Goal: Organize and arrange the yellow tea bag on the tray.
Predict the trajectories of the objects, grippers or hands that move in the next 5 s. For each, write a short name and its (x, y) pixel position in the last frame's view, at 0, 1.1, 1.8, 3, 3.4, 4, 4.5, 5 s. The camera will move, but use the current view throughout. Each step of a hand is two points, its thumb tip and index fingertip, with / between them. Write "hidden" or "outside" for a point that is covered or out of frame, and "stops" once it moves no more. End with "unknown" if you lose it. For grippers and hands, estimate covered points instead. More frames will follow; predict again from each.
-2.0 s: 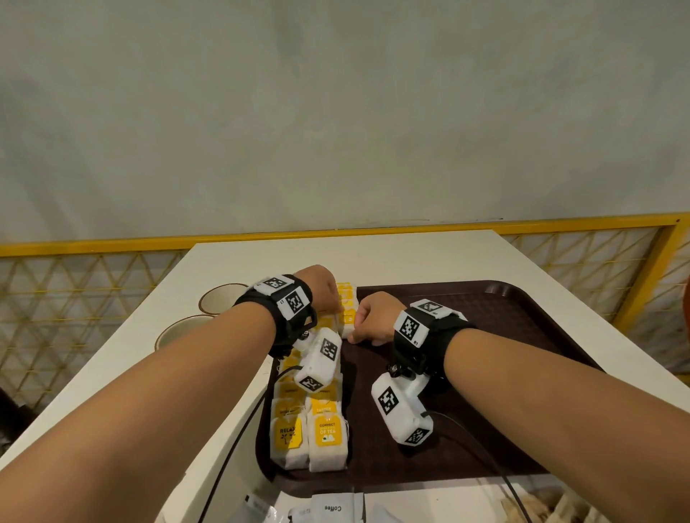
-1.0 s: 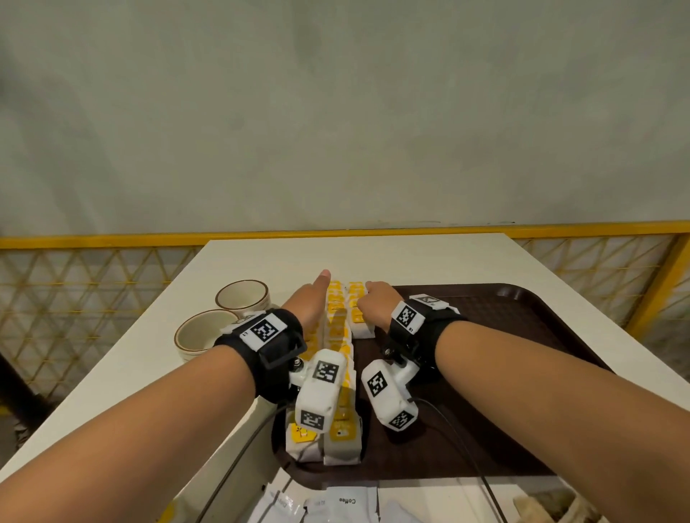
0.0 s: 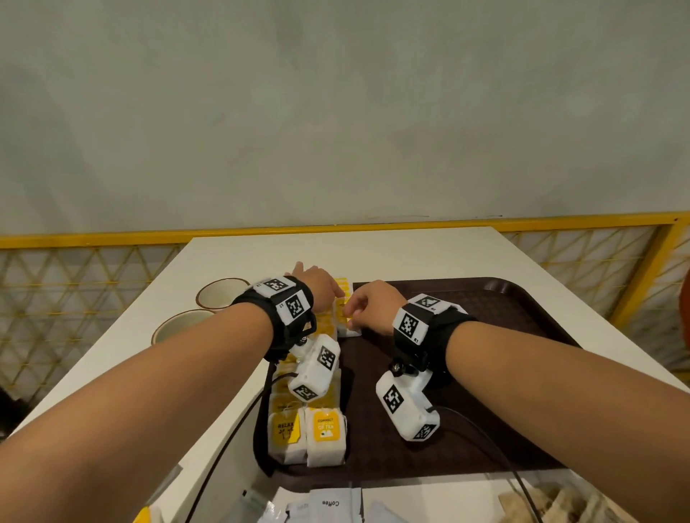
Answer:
stack of yellow-tagged tea bags: hidden outside (125, 463) (277, 478) (291, 439) outside (296, 462) (313, 447)
bunch of white tea bags with yellow tags: hidden (102, 514) (240, 400) (364, 445) (364, 478) (370, 477) (364, 449) (378, 458)
left hand: (321, 290)/(345, 289) outside (138, 465)/(130, 449) (280, 489)/(298, 418) (287, 445)/(283, 368) (316, 514)/(312, 486) (279, 442)/(297, 471) (300, 438)/(295, 449)
right hand: (350, 325)/(346, 318) outside/(80, 487) (226, 423)/(215, 390) (336, 452)/(334, 421) (306, 480)/(316, 466) (314, 480)/(319, 492) (339, 445)/(323, 416) (346, 419)/(341, 412)

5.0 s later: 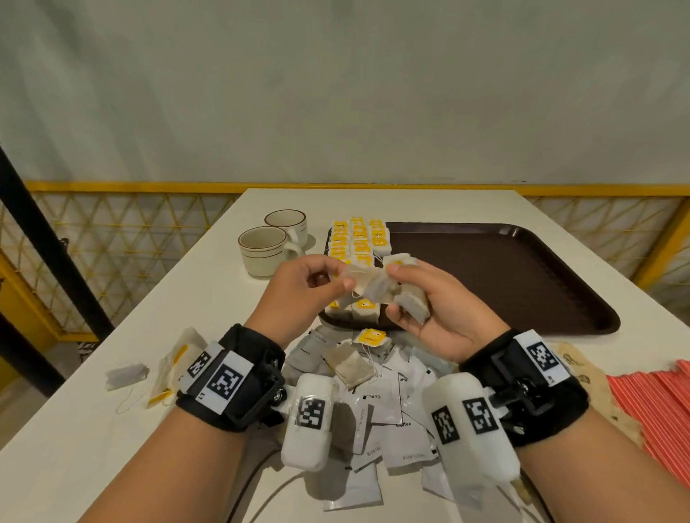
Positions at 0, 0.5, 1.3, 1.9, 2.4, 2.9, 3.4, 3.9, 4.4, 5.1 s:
stack of yellow-tagged tea bags: (364, 281) (346, 289) (362, 298) (360, 282) (353, 286) (357, 294) (328, 316) (349, 328) (356, 309) (369, 297)
bunch of white tea bags with yellow tags: (406, 289) (418, 300) (398, 296) (406, 287) (405, 290) (408, 290) (428, 294) (414, 293) (408, 288) (411, 283)
left hand: (355, 278)/(353, 281) (341, 273)/(344, 266) (356, 279)/(361, 273) (344, 273)/(354, 260) (344, 270)/(341, 265) (349, 277)/(347, 277) (337, 308)/(347, 299) (355, 323)/(361, 320) (357, 298)/(365, 294) (358, 284)/(359, 272)
right hand: (387, 264)/(384, 261) (386, 273)/(387, 274) (355, 293)/(358, 289) (366, 286)/(372, 287) (365, 298)/(369, 294) (368, 295)/(377, 300) (391, 310)/(385, 295) (378, 301)/(385, 299) (369, 299)/(368, 287) (373, 285)/(375, 280)

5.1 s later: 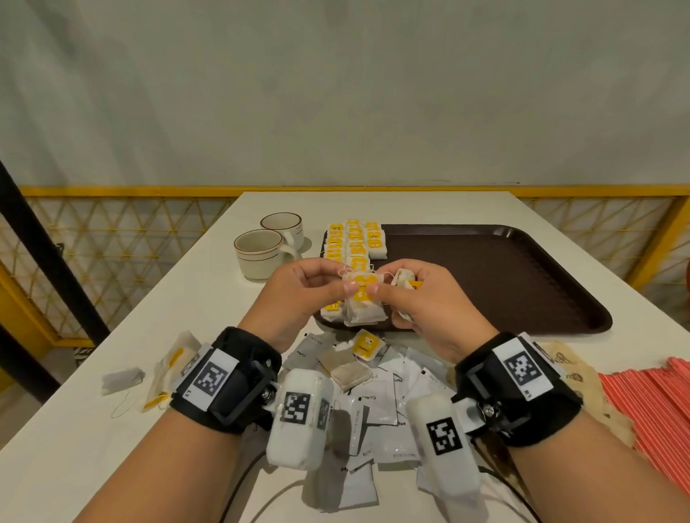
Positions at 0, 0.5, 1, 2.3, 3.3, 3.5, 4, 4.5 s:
stack of yellow-tagged tea bags: (363, 299) (349, 297) (347, 293) (328, 285) (337, 289) (315, 283) (295, 273) (294, 274)
bunch of white tea bags with yellow tags: (405, 284) (382, 355) (382, 355) (382, 355) (341, 273) hidden hidden hidden
beige tea bag with yellow tag: (349, 368) (349, 368) (349, 368) (349, 368) (349, 368) (349, 368) (340, 365) (333, 362)
left hand: (353, 285)/(353, 273) (338, 286)/(345, 282) (334, 281)/(344, 275) (333, 280)/(327, 258) (331, 275)/(328, 262) (313, 275)/(305, 254) (290, 265)/(281, 248) (291, 265)/(280, 248)
right hand: (367, 286)/(370, 282) (378, 296)/(362, 277) (388, 273)/(393, 258) (365, 323)/(359, 297) (333, 280)/(336, 260) (353, 306)/(339, 292) (355, 331)/(359, 323) (313, 340)/(324, 331)

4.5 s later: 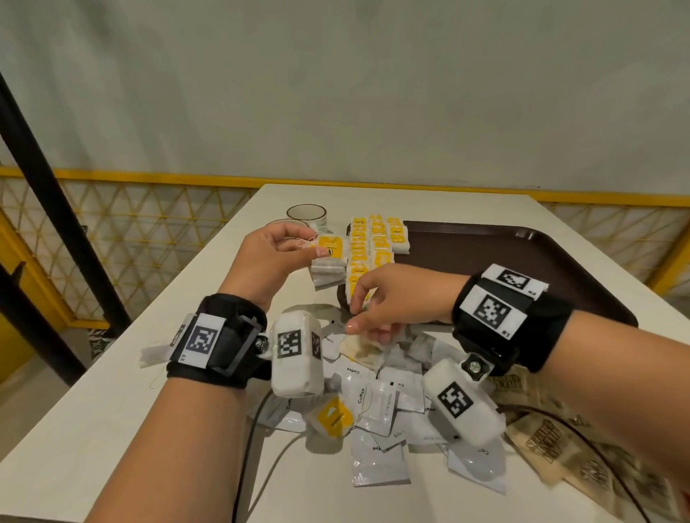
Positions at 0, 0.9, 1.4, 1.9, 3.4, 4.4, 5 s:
stack of yellow-tagged tea bags: (329, 261) (327, 261) (330, 269) (335, 277) (411, 239) (415, 270) (412, 268)
beige tea bag with yellow tag: (367, 347) (373, 325) (447, 267) (410, 246) hidden (406, 244) (408, 245)
left hand: (326, 252)/(316, 235) (323, 251)/(313, 237) (329, 258)/(320, 242) (336, 267)/(327, 252) (410, 235)/(408, 220) (404, 235)/(406, 235) (409, 239)/(407, 240)
right hand: (346, 326)/(355, 318) (376, 315)/(372, 313) (443, 261)/(432, 250) (413, 243)/(405, 234) (418, 241)/(423, 232) (422, 270)/(418, 250) (419, 267)/(416, 251)

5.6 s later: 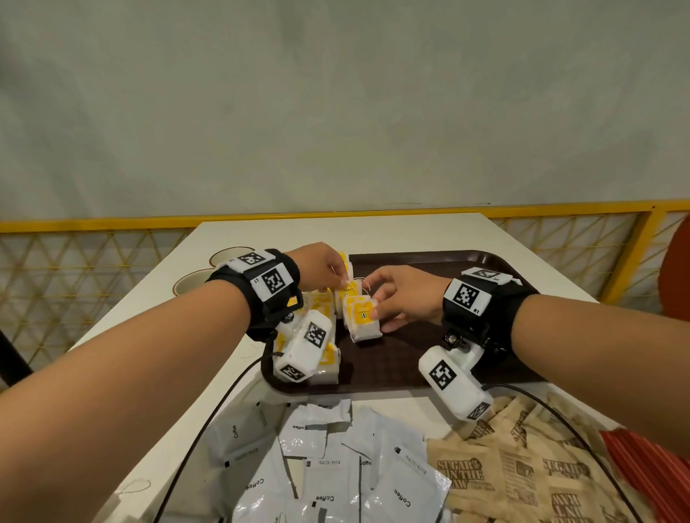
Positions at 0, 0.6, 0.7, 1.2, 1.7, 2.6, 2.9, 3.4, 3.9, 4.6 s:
stack of yellow-tagged tea bags: (362, 317) (361, 330) (363, 331) (352, 329) stops
left hand: (346, 280)/(346, 284) (346, 301)/(329, 307) (345, 297)/(326, 303) (343, 287)/(328, 292) (336, 304)/(333, 305) (333, 280)/(331, 277) (330, 278)/(338, 278) (343, 271)/(325, 276) (332, 277)/(320, 279) (335, 288)/(322, 283)
right hand: (369, 318)/(361, 293) (370, 341)/(365, 307) (371, 348)/(363, 312) (359, 339)/(370, 315) (354, 345)/(359, 341) (363, 294)/(355, 282) (355, 295)/(350, 284) (366, 290)/(358, 284) (361, 286)/(358, 281) (365, 294)/(354, 296)

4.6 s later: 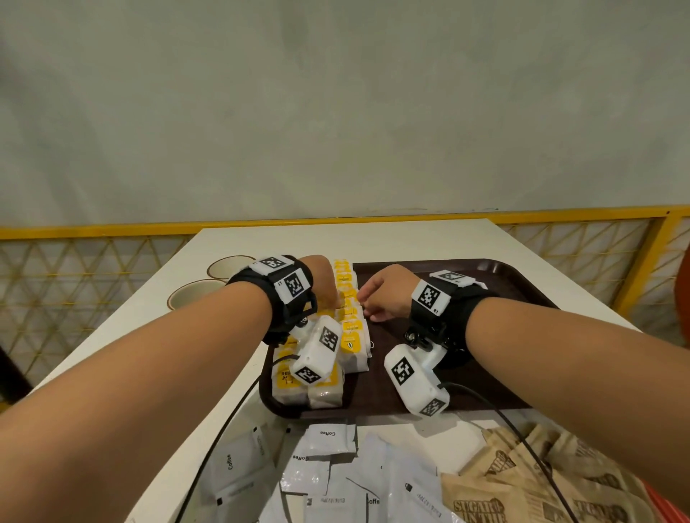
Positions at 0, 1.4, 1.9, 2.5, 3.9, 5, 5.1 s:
stack of yellow-tagged tea bags: (354, 345) (354, 346) (355, 344) (351, 346) (354, 341) (320, 376) (320, 376)
left hand: (339, 299)/(325, 294) (345, 299)/(328, 296) (346, 302)/(336, 296) (350, 310)/(337, 303) (345, 304)/(340, 296) outside/(91, 479) outside/(87, 498)
right hand: (370, 307)/(359, 308) (366, 339)/(368, 316) (361, 331)/(369, 315) (355, 367)/(366, 348) (358, 346)/(362, 324) outside outside

